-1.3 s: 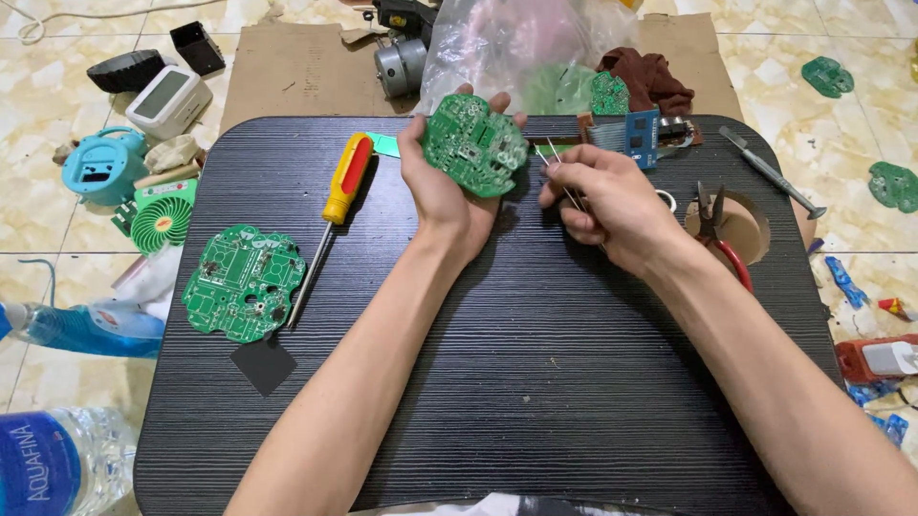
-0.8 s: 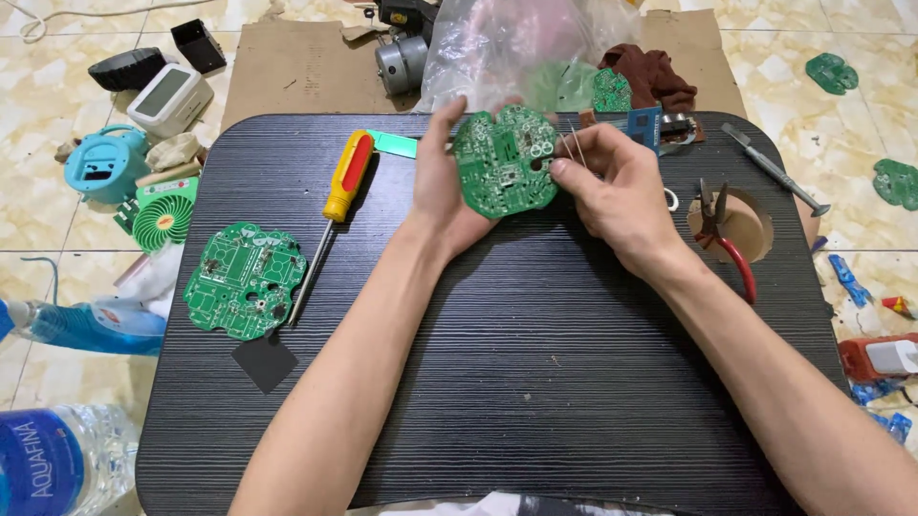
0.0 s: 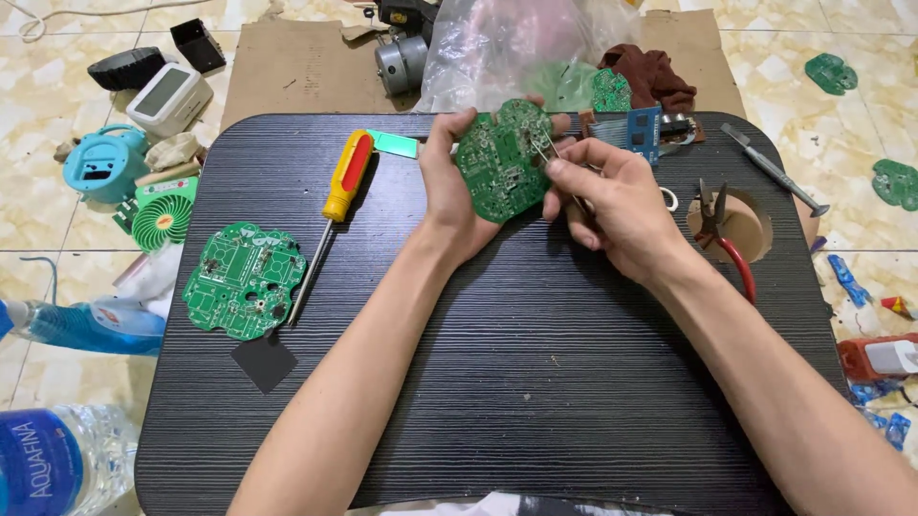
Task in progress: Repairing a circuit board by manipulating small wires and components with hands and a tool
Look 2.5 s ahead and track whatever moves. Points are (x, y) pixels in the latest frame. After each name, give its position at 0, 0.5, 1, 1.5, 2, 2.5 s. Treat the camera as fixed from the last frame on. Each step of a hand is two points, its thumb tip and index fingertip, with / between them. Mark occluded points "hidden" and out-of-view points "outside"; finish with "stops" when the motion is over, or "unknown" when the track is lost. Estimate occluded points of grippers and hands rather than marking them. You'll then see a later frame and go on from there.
metal tweezers: (565, 181) (571, 181) (578, 176) (577, 181) (586, 176) (588, 169)
left hand: (472, 113)/(541, 103) (478, 116)/(544, 98) (487, 100)/(552, 100) (493, 104)/(556, 105) (493, 102)/(556, 109) (472, 100)/(541, 106)
right hand: (549, 162)/(559, 174) (556, 159)/(553, 163) (553, 159)/(566, 164) (555, 158)/(570, 168) (557, 159)/(575, 166) (568, 152)/(600, 169)

